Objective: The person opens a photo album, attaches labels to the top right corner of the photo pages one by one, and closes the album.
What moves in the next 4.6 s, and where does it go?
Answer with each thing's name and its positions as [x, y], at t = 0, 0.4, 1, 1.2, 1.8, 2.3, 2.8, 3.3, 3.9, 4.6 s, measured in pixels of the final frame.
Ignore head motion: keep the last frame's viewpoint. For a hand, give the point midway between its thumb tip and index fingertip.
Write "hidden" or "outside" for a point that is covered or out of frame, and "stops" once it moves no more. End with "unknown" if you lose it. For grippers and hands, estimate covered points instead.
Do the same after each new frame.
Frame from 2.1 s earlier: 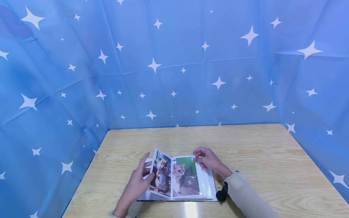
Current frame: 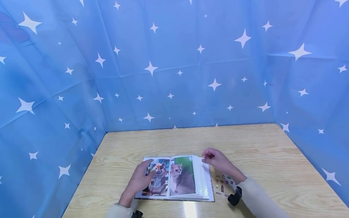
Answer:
clear sticker sheet: [225, 184] [225, 184] [225, 184] [225, 184] [225, 184] [232, 190] [231, 190] [230, 190] [229, 193] [223, 191]
left hand: [158, 166] [177, 171] [203, 180] [210, 184] [226, 194] [228, 197] [228, 198] [228, 198] [229, 195] [218, 167]
right hand: [207, 159] [218, 164] [233, 169] [233, 170] [234, 171] [234, 170] [233, 169] [234, 168] [235, 166] [231, 160]

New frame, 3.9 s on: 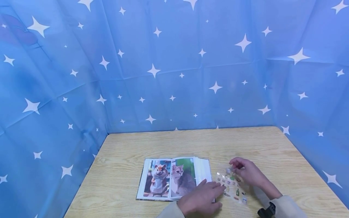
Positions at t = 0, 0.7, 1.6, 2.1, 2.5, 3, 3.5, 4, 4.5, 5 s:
clear sticker sheet: [231, 185] [228, 179] [222, 179] [217, 182] [213, 181] [213, 183] [213, 184] [210, 184] stops
left hand: [230, 197] [220, 168] [216, 160] [215, 162] [212, 161] [213, 162] [214, 163] [212, 163] stops
right hand: [236, 168] [232, 162] [223, 161] [220, 163] [219, 164] [217, 168] [218, 168] [218, 169] [219, 171] [220, 173]

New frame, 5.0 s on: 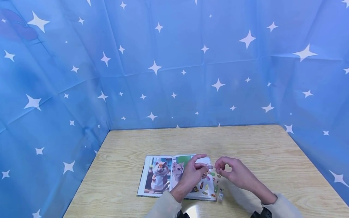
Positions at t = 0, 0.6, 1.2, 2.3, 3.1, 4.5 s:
clear sticker sheet: [209, 183] [212, 182] [221, 181] [232, 185] [232, 178] [232, 178]
small label sticker: [215, 169] [217, 168] [218, 167] [220, 167] [217, 167] [203, 165]
left hand: [212, 162] [212, 163] [217, 164] [220, 167] [217, 163] [190, 176]
right hand: [221, 171] [222, 169] [223, 167] [225, 167] [222, 167] [207, 165]

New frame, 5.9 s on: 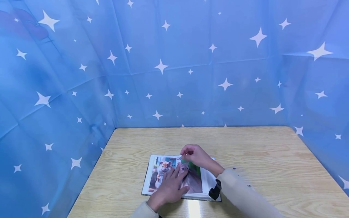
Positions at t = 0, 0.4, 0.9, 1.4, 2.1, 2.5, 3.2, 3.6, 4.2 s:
small label sticker: [179, 157] [174, 158] stops
right hand: [186, 157] [179, 156] [177, 157] [179, 158] [178, 159] [178, 160] [179, 157] stops

